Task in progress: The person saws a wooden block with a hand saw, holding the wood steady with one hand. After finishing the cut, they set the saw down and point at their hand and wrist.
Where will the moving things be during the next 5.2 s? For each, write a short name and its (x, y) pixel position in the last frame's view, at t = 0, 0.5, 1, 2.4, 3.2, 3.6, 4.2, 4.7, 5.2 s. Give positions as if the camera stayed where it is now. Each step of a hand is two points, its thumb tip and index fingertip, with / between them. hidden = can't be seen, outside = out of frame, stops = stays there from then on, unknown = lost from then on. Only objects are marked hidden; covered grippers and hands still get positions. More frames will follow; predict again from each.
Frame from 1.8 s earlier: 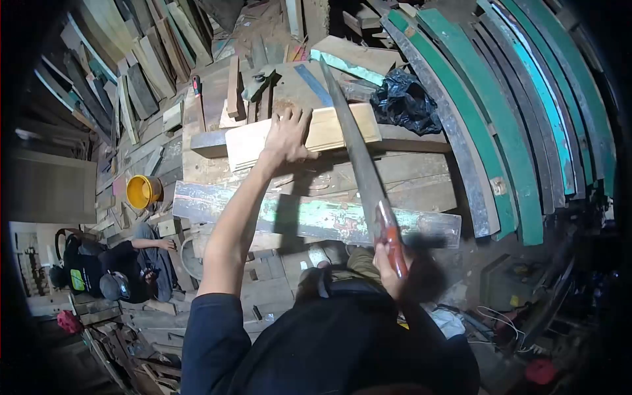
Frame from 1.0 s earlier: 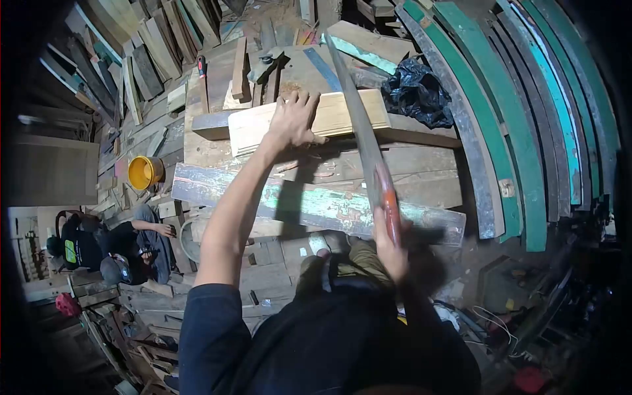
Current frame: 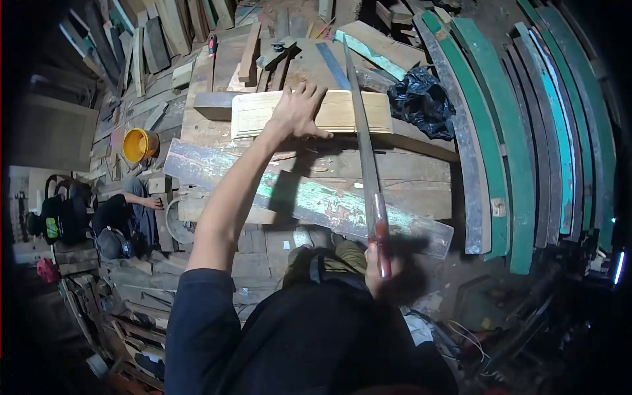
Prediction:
hand saw with red handle: (366, 158) (363, 153) (356, 156) (391, 147) (371, 146) (365, 119) (367, 143) (368, 149) (360, 135)
right hand: (368, 247)/(373, 241) (367, 222)/(375, 220) (367, 234)/(375, 233) (409, 219)/(415, 216) (367, 217)/(371, 217) (356, 191)/(360, 196) (365, 218)/(374, 211) (368, 226)/(372, 217) (367, 205)/(366, 205)

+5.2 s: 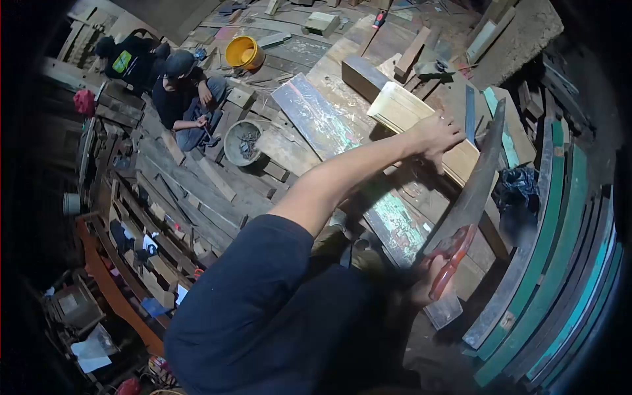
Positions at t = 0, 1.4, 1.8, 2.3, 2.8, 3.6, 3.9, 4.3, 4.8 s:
hand saw with red handle: (473, 197) (478, 194) (482, 198) (486, 209) (474, 202) stops
right hand: (441, 256)/(437, 254) (446, 255)/(440, 262) (455, 266)/(448, 272) (465, 264)/(462, 268) (457, 261)/(464, 260) (455, 258)/(463, 261) stops

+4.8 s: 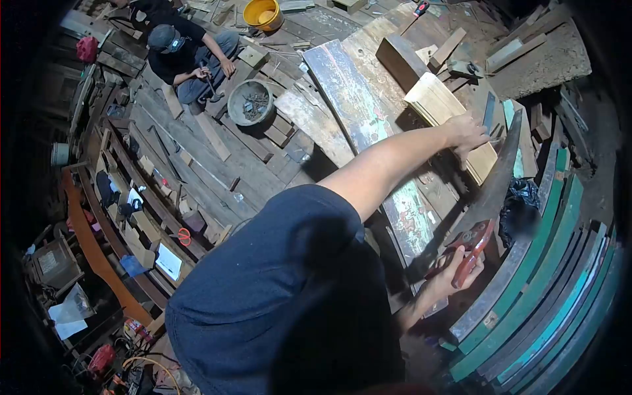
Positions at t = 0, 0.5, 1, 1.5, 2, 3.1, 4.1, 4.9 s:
hand saw with red handle: (493, 197) (491, 197) (491, 206) (508, 202) (507, 204) (488, 209) (479, 210) (488, 195)
right hand: (464, 246)/(470, 251) (461, 246)/(467, 252) (466, 251)/(465, 253) (479, 240)/(476, 240) (472, 246)/(471, 247) (445, 249)/(450, 247) (437, 253)/(443, 248) (443, 238)/(438, 241)

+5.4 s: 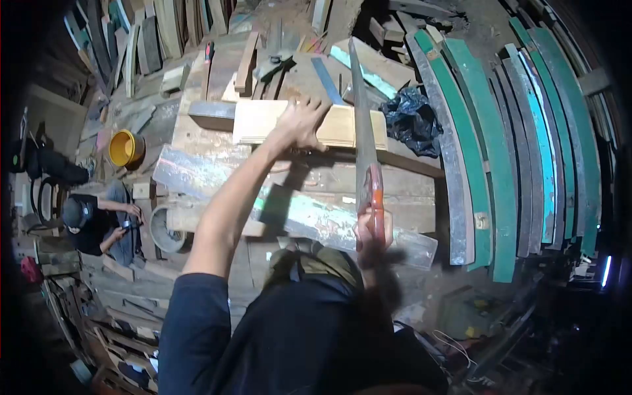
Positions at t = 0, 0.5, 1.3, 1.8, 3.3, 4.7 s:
hand saw with red handle: (364, 143) (366, 145) (366, 159) (366, 157) (365, 173) (362, 135)
right hand: (362, 227)/(361, 231) (366, 206)/(362, 211) (364, 240)/(362, 241) (362, 228)/(361, 229) (361, 243)/(357, 240) (353, 222)/(353, 224)

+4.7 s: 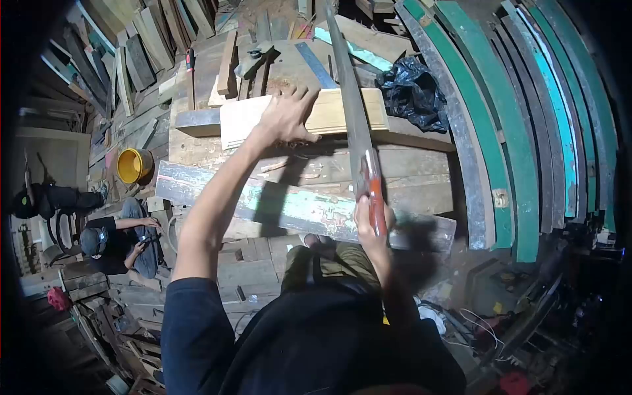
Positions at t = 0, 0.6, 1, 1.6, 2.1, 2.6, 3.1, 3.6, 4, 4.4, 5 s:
hand saw with red handle: (357, 118) (367, 143) (364, 157) (362, 128) (367, 148) (367, 160) (358, 110) (364, 149) (365, 161) (366, 168) (390, 146)
right hand: (358, 215)/(359, 216) (372, 232)/(372, 232) (367, 243)/(369, 237) (361, 228)/(368, 213) (365, 214)/(366, 216) (369, 237)/(368, 229) (357, 211)/(360, 205) (358, 233)/(360, 215) (362, 225)/(364, 216) (369, 254)/(370, 251) (398, 233)/(401, 220)

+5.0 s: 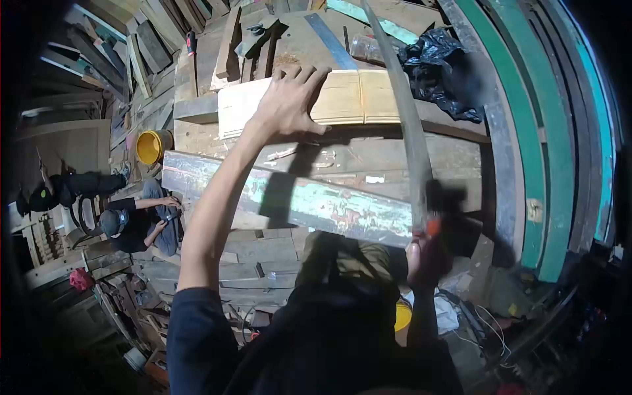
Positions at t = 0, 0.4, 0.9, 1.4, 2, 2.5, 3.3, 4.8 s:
hand saw with red handle: (413, 138) (416, 126) (416, 129) (409, 134) (402, 143) (371, 119) (374, 94) (374, 94)
right hand: (413, 244)/(418, 229) (411, 235)/(416, 224) (408, 237)/(412, 230) (399, 233)/(402, 230) (380, 233)/(389, 233) (374, 214)/(371, 199) (527, 330)/(513, 323) (380, 225)/(375, 147)

